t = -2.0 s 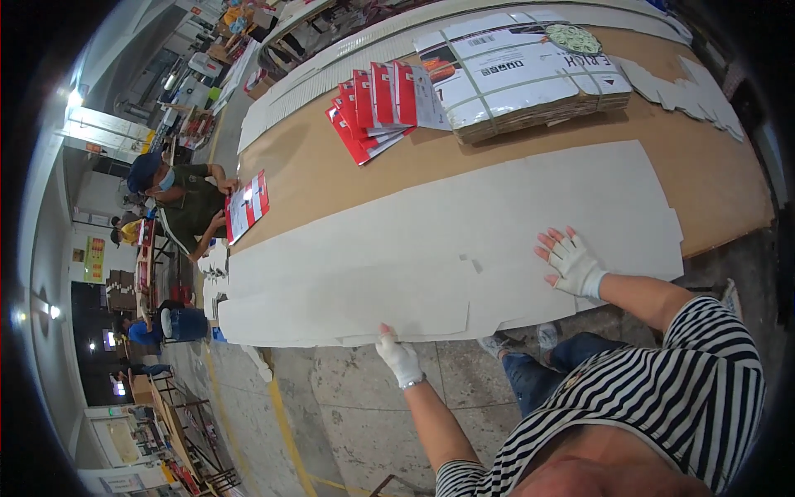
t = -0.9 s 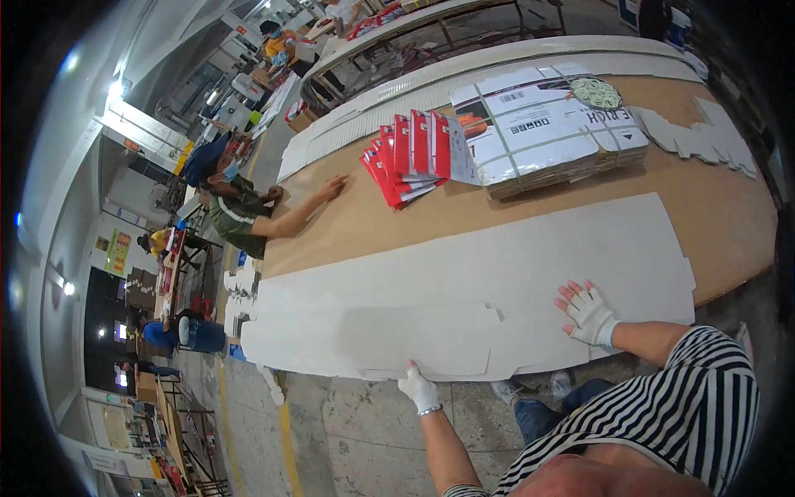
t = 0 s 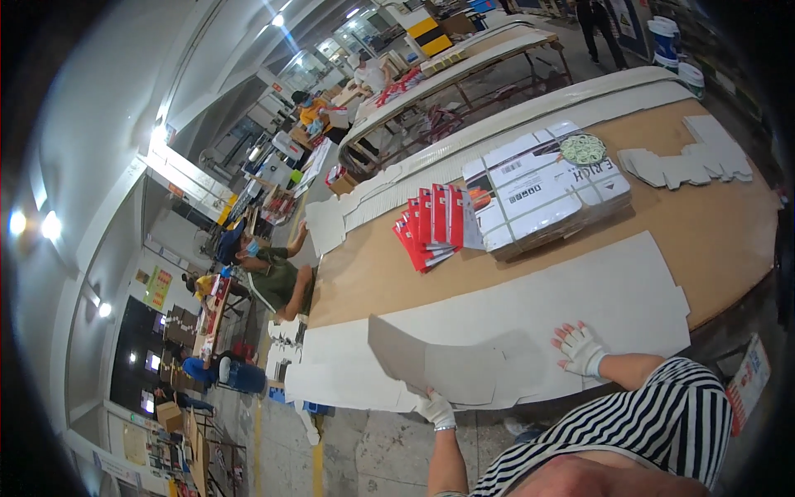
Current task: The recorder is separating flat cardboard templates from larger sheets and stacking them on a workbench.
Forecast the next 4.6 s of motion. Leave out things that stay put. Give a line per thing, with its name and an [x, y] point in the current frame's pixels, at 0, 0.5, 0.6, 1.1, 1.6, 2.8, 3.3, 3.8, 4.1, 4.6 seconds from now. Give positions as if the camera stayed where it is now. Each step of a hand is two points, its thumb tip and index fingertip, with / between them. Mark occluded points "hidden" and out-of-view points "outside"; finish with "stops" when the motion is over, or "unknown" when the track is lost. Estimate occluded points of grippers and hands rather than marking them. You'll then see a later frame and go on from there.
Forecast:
white die-cut cardboard templates: [435, 367] [459, 383] [454, 382] [430, 382] [429, 382] [431, 382] [433, 383] [438, 384] stops
left hand: [426, 388]/[421, 386] [413, 404]/[421, 398] [413, 407]/[422, 399] [419, 408]/[427, 407] [405, 402]/[411, 405] [405, 399]/[409, 401] [404, 398]/[407, 402] [410, 396]/[409, 401] stops
right hand: [560, 365]/[555, 340] [577, 356]/[565, 330] [570, 351]/[556, 327] [411, 352]/[414, 352] [413, 357]/[420, 356] [421, 357]/[427, 355] [423, 357]/[427, 353] stops

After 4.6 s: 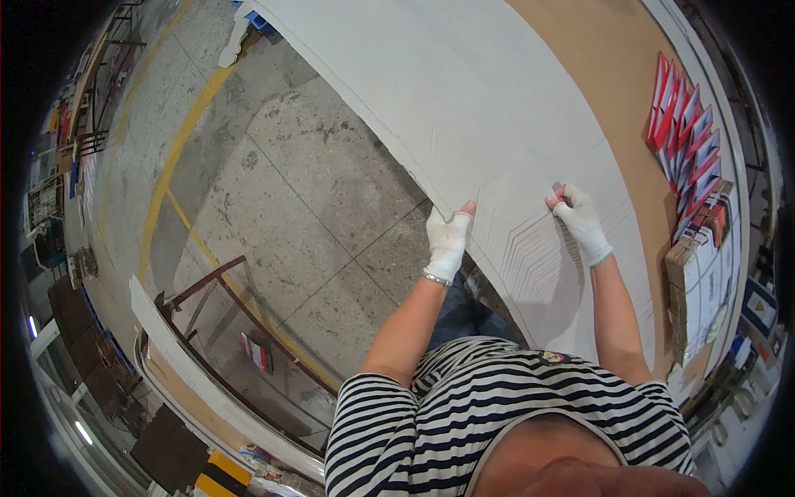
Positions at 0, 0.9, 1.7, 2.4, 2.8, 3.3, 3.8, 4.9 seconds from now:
white die-cut cardboard templates: [527, 248] [529, 258] [531, 259] [531, 253] [531, 261] stops
left hand: [472, 203]/[460, 195] [476, 209]/[454, 194] [476, 208]/[452, 198] [474, 202]/[441, 195] [481, 212]/[451, 199] [478, 213]/[449, 198] [482, 223]/[454, 201] [485, 224]/[457, 202]
right hand: [549, 200]/[555, 206] [555, 212]/[559, 204] [557, 215]/[559, 202] [551, 211]/[556, 200] [562, 219]/[563, 203] stops

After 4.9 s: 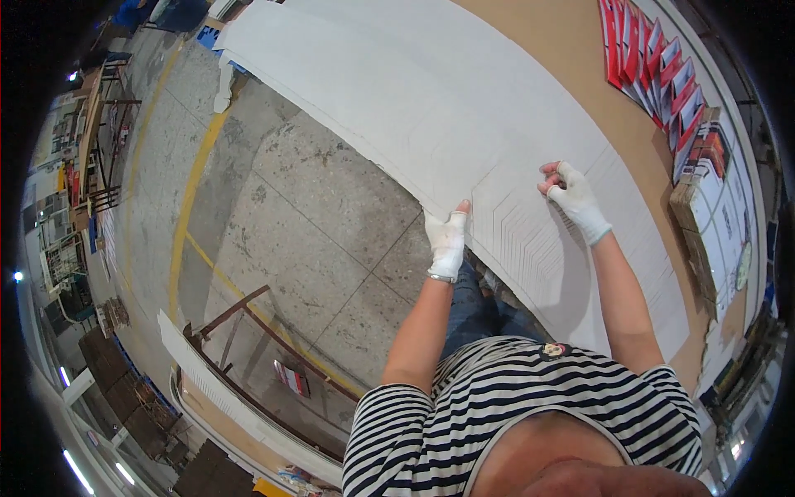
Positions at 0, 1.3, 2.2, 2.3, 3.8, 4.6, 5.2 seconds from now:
white die-cut cardboard templates: [524, 236] [527, 237] [522, 240] [520, 241] [539, 263] [536, 257] [542, 267]
left hand: [468, 203]/[440, 189] [470, 203]/[407, 196] [463, 223]/[443, 201] [459, 222]/[434, 204] [475, 221]/[465, 214] [479, 222]/[465, 212] [488, 227]/[462, 212]
right hand: [542, 187]/[545, 175] [546, 190]/[550, 191] [548, 193]/[549, 198] [547, 194]/[549, 199] [545, 194]/[550, 201] [554, 206]/[556, 200] [555, 210]/[557, 201]

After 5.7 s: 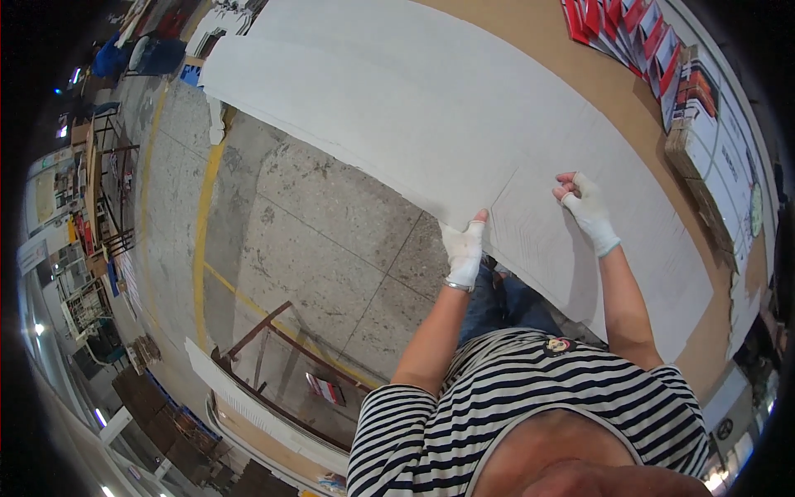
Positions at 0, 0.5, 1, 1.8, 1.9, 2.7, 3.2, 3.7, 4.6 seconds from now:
white die-cut cardboard templates: [540, 236] [539, 237] [546, 235] [562, 228] [604, 265] [555, 233] stops
left hand: [486, 213]/[449, 201] [482, 218]/[429, 193] [508, 241]/[522, 232] [558, 281]/[557, 266] [573, 303]/[580, 296] [554, 271]/[545, 252] [556, 267]/[546, 247] [558, 265]/[550, 250] [551, 261]/[543, 244]
right hand: [557, 192]/[559, 182] [564, 189]/[565, 185] [583, 196]/[589, 176] [616, 319]/[636, 295] stops

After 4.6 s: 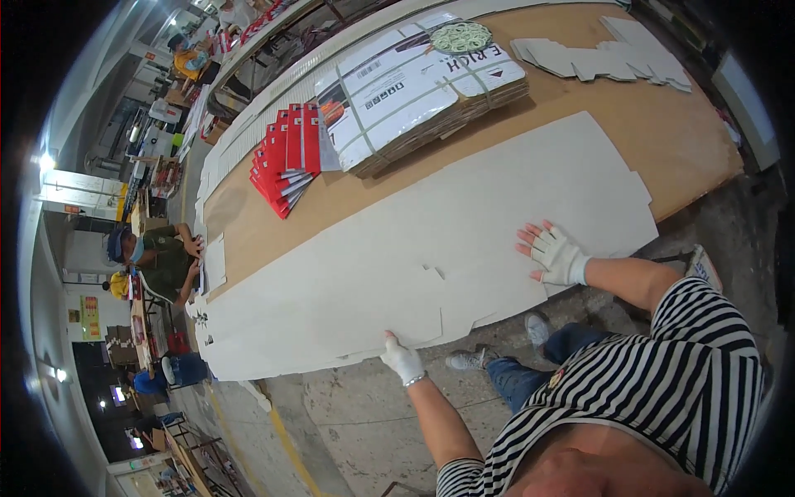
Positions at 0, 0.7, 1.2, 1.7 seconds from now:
left hand: [387, 331]/[383, 325] [388, 333]/[385, 326] [385, 332]/[381, 327] [391, 349]/[393, 334]

